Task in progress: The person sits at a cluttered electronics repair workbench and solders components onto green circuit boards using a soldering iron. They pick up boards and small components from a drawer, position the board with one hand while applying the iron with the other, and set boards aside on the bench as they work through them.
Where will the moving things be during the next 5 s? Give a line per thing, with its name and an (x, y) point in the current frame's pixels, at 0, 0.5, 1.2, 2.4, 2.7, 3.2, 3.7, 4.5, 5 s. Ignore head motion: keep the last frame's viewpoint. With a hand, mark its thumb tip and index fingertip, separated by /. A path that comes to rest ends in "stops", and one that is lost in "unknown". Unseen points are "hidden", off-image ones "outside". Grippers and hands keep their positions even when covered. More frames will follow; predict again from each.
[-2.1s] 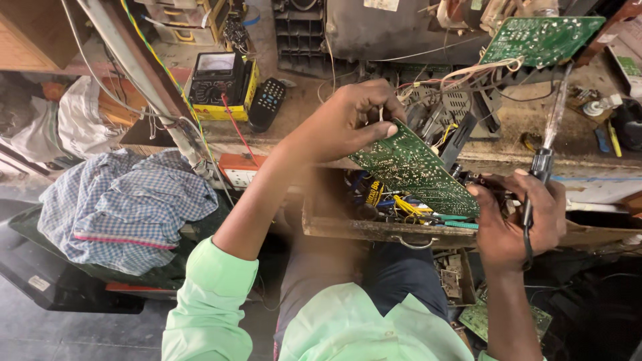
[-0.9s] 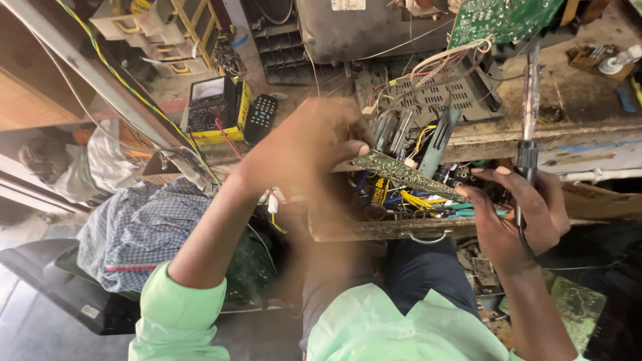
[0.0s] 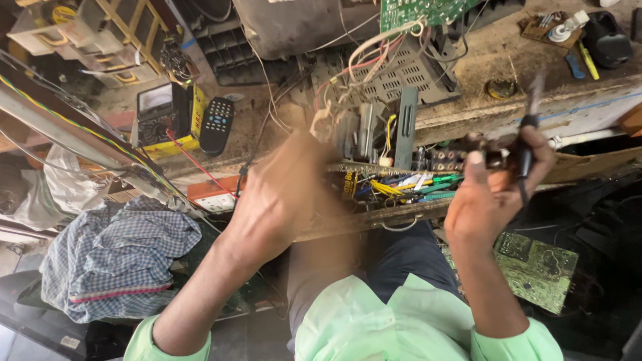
large circuit board with wired components: (387, 155) (391, 136) (393, 145) (398, 148) (398, 149) (390, 143) (389, 143) (391, 143) (384, 141)
black-handled soldering iron: (528, 128) (559, 73) outside hidden hidden hidden hidden hidden hidden
metal tweezers: hidden hidden hidden hidden hidden hidden (519, 187) (402, 212) (397, 211)
left hand: (317, 186)/(327, 158) (340, 194)/(339, 173) (374, 216)/(374, 207) (364, 208)/(358, 201) (378, 210)/(352, 196) (373, 210)/(349, 196) (375, 203)/(354, 192) (374, 213)/(353, 197) (375, 211)/(353, 200)
right hand: (466, 159)/(523, 142) (480, 117)/(529, 97) outside (575, 94)/(576, 97) (491, 192)/(480, 186) (458, 173)/(485, 181) (522, 180)/(533, 179) (396, 214)/(394, 200) (394, 215)/(390, 200)

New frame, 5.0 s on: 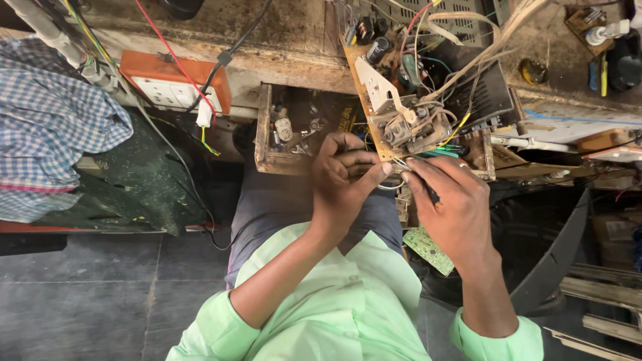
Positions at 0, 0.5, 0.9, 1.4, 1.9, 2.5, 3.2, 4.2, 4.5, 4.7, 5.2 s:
large circuit board with wired components: (428, 88) (428, 88) (427, 87) (427, 86) (424, 91) (429, 93) (394, 155) stops
metal tweezers: (413, 173) (405, 168) (404, 167) (403, 168) (424, 170) (418, 152) hidden hidden hidden hidden hidden
left hand: (385, 166)/(361, 146) (385, 165)/(360, 147) (384, 164)/(361, 147) (376, 161)/(359, 147) (388, 166)/(376, 157) (401, 155)/(409, 143) (373, 151)/(371, 156) (318, 213)/(317, 199) (303, 234)/(307, 221) (305, 238)/(306, 230) (253, 242)/(258, 238)
right hand: (407, 177)/(411, 160) (407, 176)/(407, 161) (403, 174)/(404, 159) (400, 171)/(404, 160) (430, 172)/(439, 163) (428, 156)/(432, 156) (403, 171)/(401, 163) (317, 191)/(316, 179) (320, 193)/(317, 182) stops

